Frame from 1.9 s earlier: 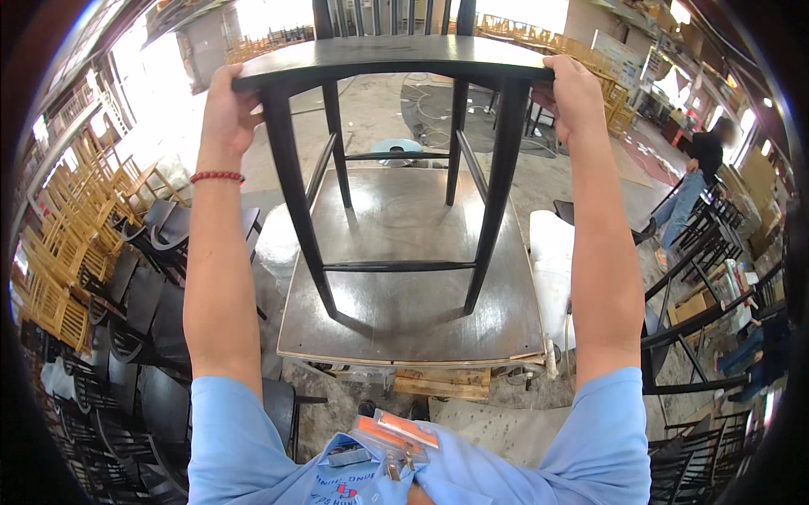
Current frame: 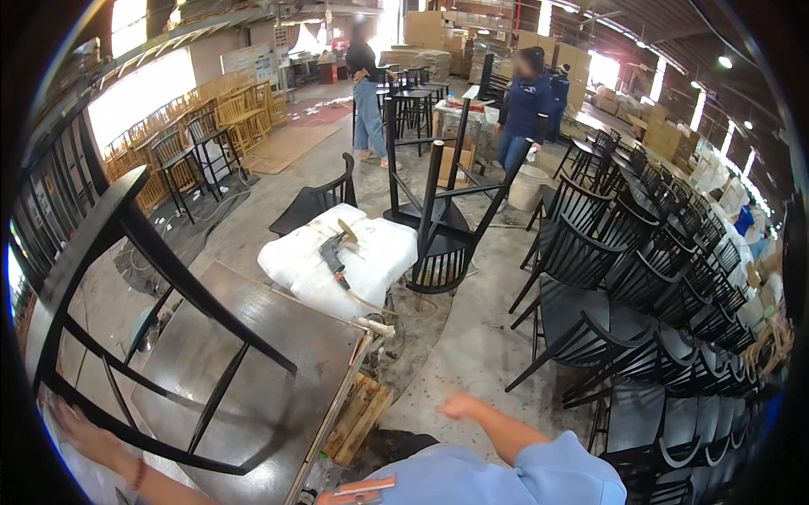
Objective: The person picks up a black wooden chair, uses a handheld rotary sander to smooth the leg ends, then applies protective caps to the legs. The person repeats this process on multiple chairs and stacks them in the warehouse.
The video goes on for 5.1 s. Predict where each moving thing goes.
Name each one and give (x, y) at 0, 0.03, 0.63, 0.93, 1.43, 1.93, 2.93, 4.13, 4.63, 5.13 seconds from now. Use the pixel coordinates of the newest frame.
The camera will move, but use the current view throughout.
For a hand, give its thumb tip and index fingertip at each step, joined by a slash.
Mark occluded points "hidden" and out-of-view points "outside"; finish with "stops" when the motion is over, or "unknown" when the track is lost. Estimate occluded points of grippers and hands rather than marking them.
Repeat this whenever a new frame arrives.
black wooden bar chair: (436, 227) (436, 227) (436, 227) (436, 227) (436, 227) (436, 227) (447, 213) (455, 206) stops
left hand: (72, 400)/(64, 391) (72, 400)/(64, 391) (374, 359)/(370, 352) (379, 325)/(376, 320) (399, 223)/(399, 220) (385, 232)/(386, 230) (389, 178)/(370, 174) (436, 146)/(431, 147) stops
right hand: (431, 410)/(444, 415) (447, 412)/(461, 418) (510, 387)/(508, 392) (514, 397)/(511, 400) (520, 336)/(519, 342) (474, 272)/(477, 275) (497, 181)/(501, 180) (521, 164)/(525, 164) stops

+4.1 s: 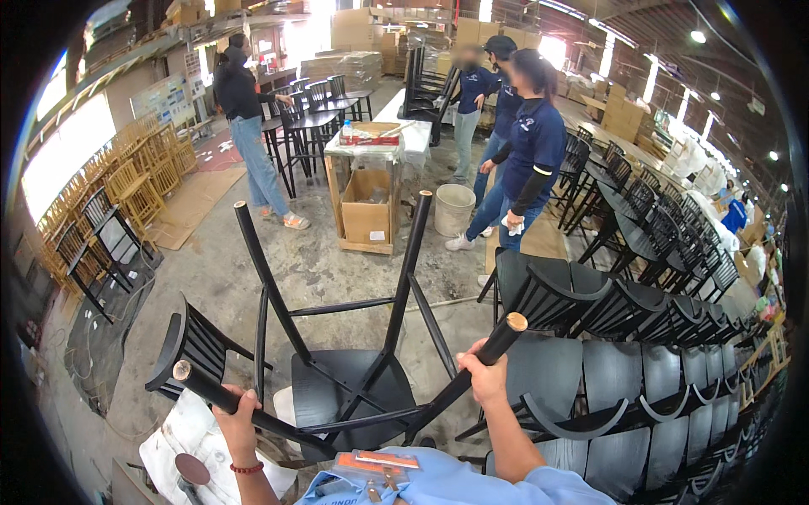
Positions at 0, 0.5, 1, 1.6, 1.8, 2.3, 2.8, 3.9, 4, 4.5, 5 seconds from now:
black wooden bar chair: (351, 394) (356, 391) (354, 391) (354, 392) (353, 391) (353, 389) (352, 388) (345, 388) (344, 389) (341, 390) (341, 376)
left hand: (250, 391)/(241, 394) (259, 398)/(250, 403) (257, 390)/(248, 392) (258, 388)/(250, 391) (259, 389)/(251, 393) (256, 416)/(247, 418) (250, 422)/(240, 424) (265, 409)/(253, 408) (265, 405)/(252, 405) (254, 374)/(248, 380) (265, 334)/(256, 343)
right hand: (460, 355)/(470, 354) (461, 350)/(470, 349) (461, 341)/(470, 340) (462, 339)/(472, 336) (462, 341)/(472, 337) (465, 378)/(477, 375) (464, 415)/(475, 409) (478, 394)/(489, 386) (480, 389)/(491, 382) (474, 354)/(481, 350) (470, 328)/(479, 325)

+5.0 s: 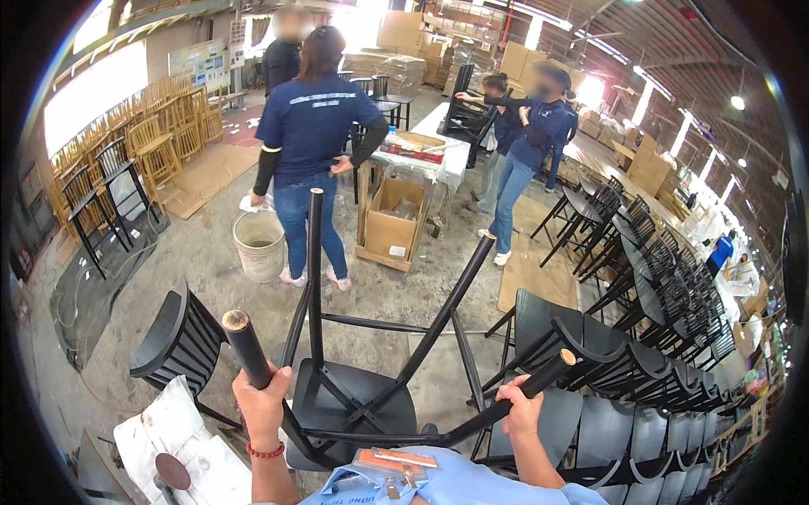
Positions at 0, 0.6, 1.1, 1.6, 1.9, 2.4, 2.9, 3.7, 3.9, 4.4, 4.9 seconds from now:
black wooden bar chair: (354, 410) (430, 308) (486, 234) (500, 212) (503, 194) (503, 187) (502, 169) (477, 135) (477, 135) hidden hidden
left hand: (287, 370)/(276, 378) (386, 228)/(380, 233) (451, 165)/(446, 168) (459, 138)/(455, 139) (468, 130)/(464, 132) (469, 127)/(465, 127) (475, 123)/(472, 125) (430, 178)/(423, 173) (400, 297)/(392, 302) (370, 380)/(365, 385) outside
right hand: (505, 388)/(514, 386) (520, 288)/(523, 290) (564, 229)/(569, 230) (566, 200)/(569, 202) (564, 186)/(566, 187) (559, 167)/(562, 168) (554, 219)/(555, 219) (513, 292)/(511, 295) (496, 287)/(493, 289) (457, 316)/(455, 318) (369, 381)/(367, 379)

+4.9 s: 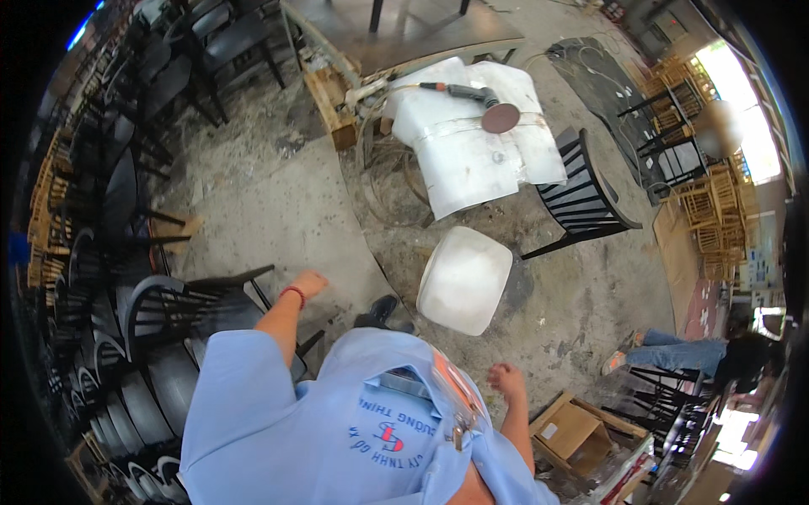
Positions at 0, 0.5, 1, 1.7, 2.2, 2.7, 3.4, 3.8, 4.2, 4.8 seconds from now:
black wooden bar chair: (377, 15) (377, 15) (377, 15) outside outside outside outside (308, 44) (365, 161) (480, 289)
left hand: (328, 281)/(325, 286) (291, 265)/(291, 274) (215, 199)/(220, 203) (225, 45)/(223, 51) unknown
right hand: (493, 367)/(492, 365) (399, 208)/(397, 205) outside outside outside unknown

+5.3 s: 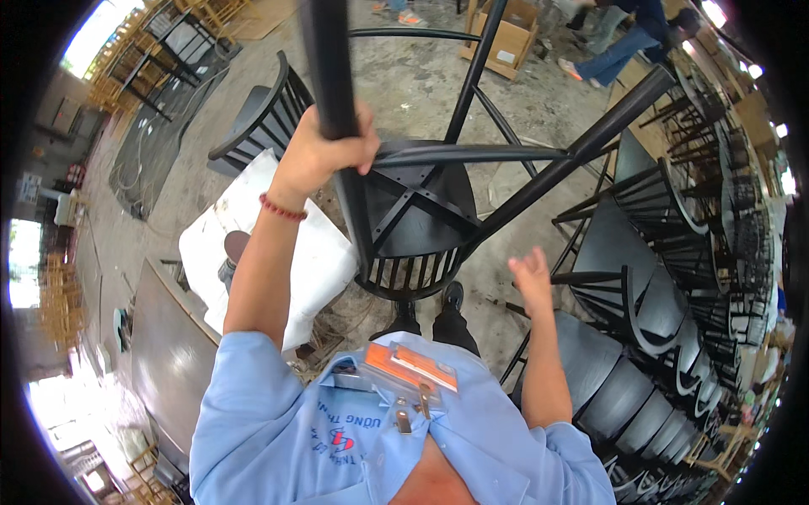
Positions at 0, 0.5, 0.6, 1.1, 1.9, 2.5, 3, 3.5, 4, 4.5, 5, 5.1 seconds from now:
black wooden bar chair: (415, 202) (408, 192) (406, 193) (416, 182) (420, 174) (427, 170) (431, 161) (428, 162) stops
handheld rotary sander: (233, 256) (233, 256) (233, 256) (233, 256) (233, 256) (233, 256) (233, 256) (233, 256) (233, 256) (240, 270) (311, 294) (347, 296)
left hand: (374, 150)/(360, 134) (302, 228)/(287, 220) (286, 227)/(271, 222) (344, 230)/(329, 225) (404, 238)/(389, 235) (454, 257)/(442, 239) (411, 186)/(399, 187) (403, 198)/(391, 195) (344, 258)/(323, 239) (248, 307)/(244, 304) (306, 338)/(296, 302) (339, 342)/(329, 299)
right hand: (513, 261)/(534, 248) (523, 164)/(527, 162) (512, 175)/(519, 176) (548, 172)/(551, 166) (565, 150)/(567, 133) (576, 149)/(583, 141) (554, 91)/(561, 85) (566, 121)/(570, 115) (582, 143)/(593, 142) (516, 285)/(515, 288) (431, 322)/(431, 305) (435, 316)/(433, 302)

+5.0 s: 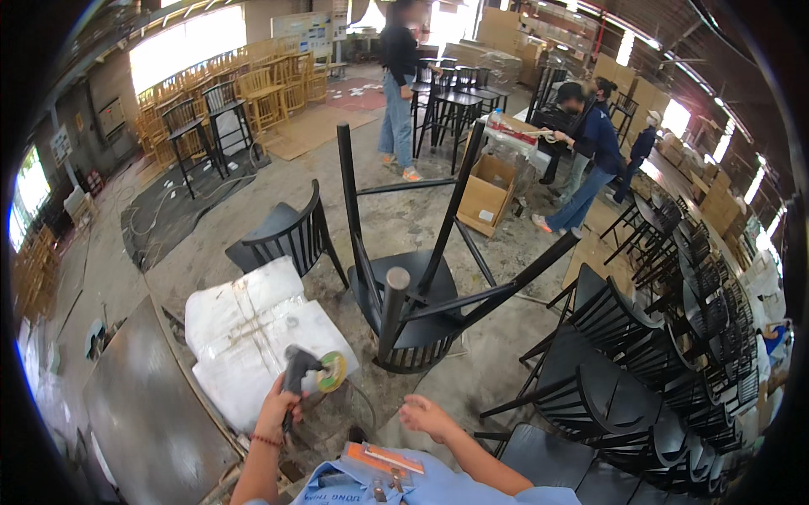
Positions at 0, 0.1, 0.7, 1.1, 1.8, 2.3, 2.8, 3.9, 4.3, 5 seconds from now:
black wooden bar chair: (407, 297) (407, 297) (407, 297) (397, 277) (393, 286) (392, 285) (389, 282) (429, 281) (445, 269) (460, 258)
handheld rotary sander: (306, 370) (338, 374) (521, 368) (546, 291) (401, 253) (412, 258) (416, 256) (661, 219) (597, 229) (602, 215)
left hand: (295, 401)/(291, 374) (326, 405)/(323, 374) (491, 432)/(510, 397) (408, 305)/(393, 284) (431, 308)/(429, 282) (429, 307)/(425, 286) (432, 308)/(427, 288) (464, 362)/(465, 356) (570, 266)/(569, 240) (570, 263)/(565, 250)
right hand: (405, 408)/(405, 400) (408, 400)/(407, 394) (531, 359)/(537, 346) (563, 305)/(570, 277) (431, 271)/(446, 229) (436, 269)/(455, 233) (437, 265)/(466, 235) (674, 211)/(678, 205) (609, 233)/(610, 216) (611, 221)/(614, 211)

